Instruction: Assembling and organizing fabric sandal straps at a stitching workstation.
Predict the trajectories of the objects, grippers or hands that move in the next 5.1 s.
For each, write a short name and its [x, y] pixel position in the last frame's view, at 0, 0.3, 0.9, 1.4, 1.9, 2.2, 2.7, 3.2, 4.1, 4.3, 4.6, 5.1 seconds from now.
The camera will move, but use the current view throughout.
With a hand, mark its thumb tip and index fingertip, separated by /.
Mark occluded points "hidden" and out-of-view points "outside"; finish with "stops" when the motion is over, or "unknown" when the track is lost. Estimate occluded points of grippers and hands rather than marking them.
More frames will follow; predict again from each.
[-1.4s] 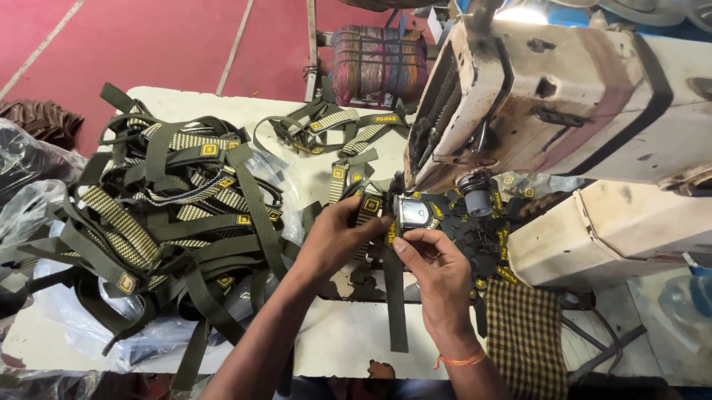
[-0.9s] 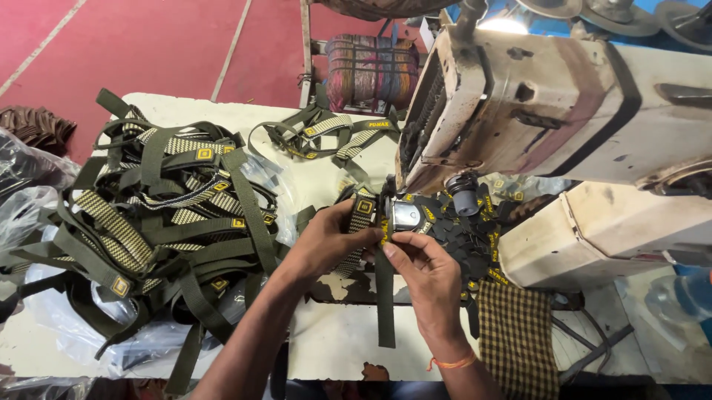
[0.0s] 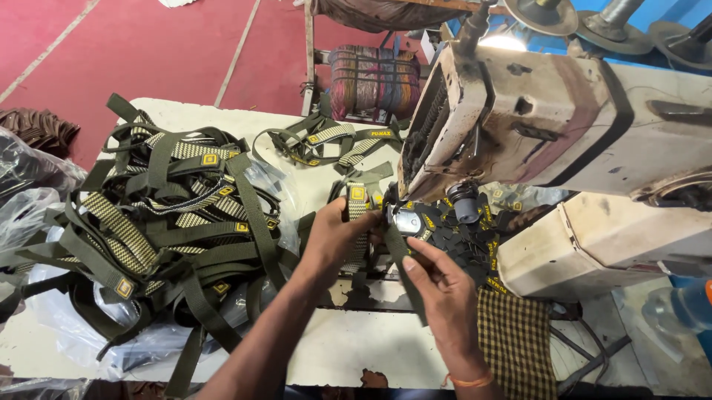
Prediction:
olive sandal strap with checkered band and yellow labels: [365, 220] [362, 214] [387, 228] [379, 249] [358, 277] [358, 277] [358, 277] [358, 277] [358, 277] [366, 265] [395, 285] [408, 274]
olive sandal strap with checkered band and yellow labels: [352, 183] [352, 183] [338, 252] [317, 233] [328, 249] [313, 244] [312, 243] [315, 244] [314, 89] [315, 123] stops
purple thread snips: hidden [439, 321] [439, 321] [438, 320] [434, 311] [447, 302] [386, 276] [391, 275] [437, 303] [438, 318] hidden hidden
left hand: [377, 217]/[376, 219] [373, 216]/[371, 214] [377, 209]/[384, 222] [379, 231]/[382, 218] [347, 268]/[354, 253] [322, 244]/[327, 228] [318, 249]/[326, 221] [327, 250]/[337, 244] [349, 171]/[342, 191] [370, 240]/[378, 228] [379, 253]/[382, 234] [380, 233]/[385, 218]
right hand: [405, 269]/[408, 240] [431, 245]/[429, 230] [444, 247]/[445, 231] [433, 332]/[442, 315] [450, 323]/[447, 316] [445, 319]/[445, 299] [376, 282]/[380, 258] [378, 279]/[385, 250] [427, 312]/[440, 290] [431, 316]/[443, 298] [445, 290]/[400, 271] [417, 323]/[406, 286]

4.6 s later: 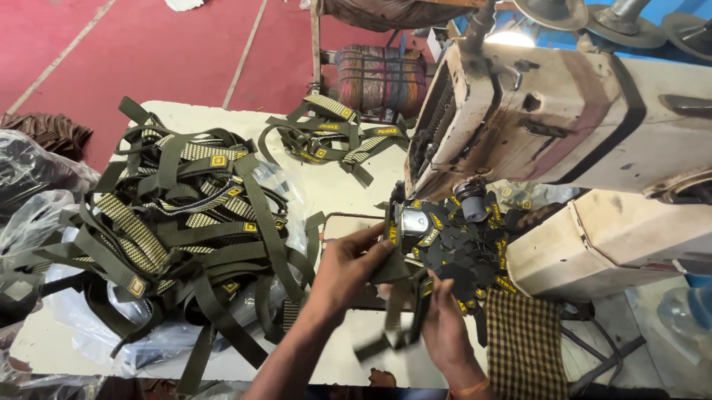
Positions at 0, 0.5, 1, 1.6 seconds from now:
olive sandal strap with checkered band and yellow labels: [403, 278] [416, 266] [421, 256] [427, 224]
left hand: [386, 247]/[389, 228] [387, 226]/[392, 212] [385, 209]/[402, 196] [382, 216]/[382, 202]
right hand: [453, 284]/[407, 265] [425, 316]/[414, 279] [434, 308]/[445, 263] [463, 242]/[475, 223]

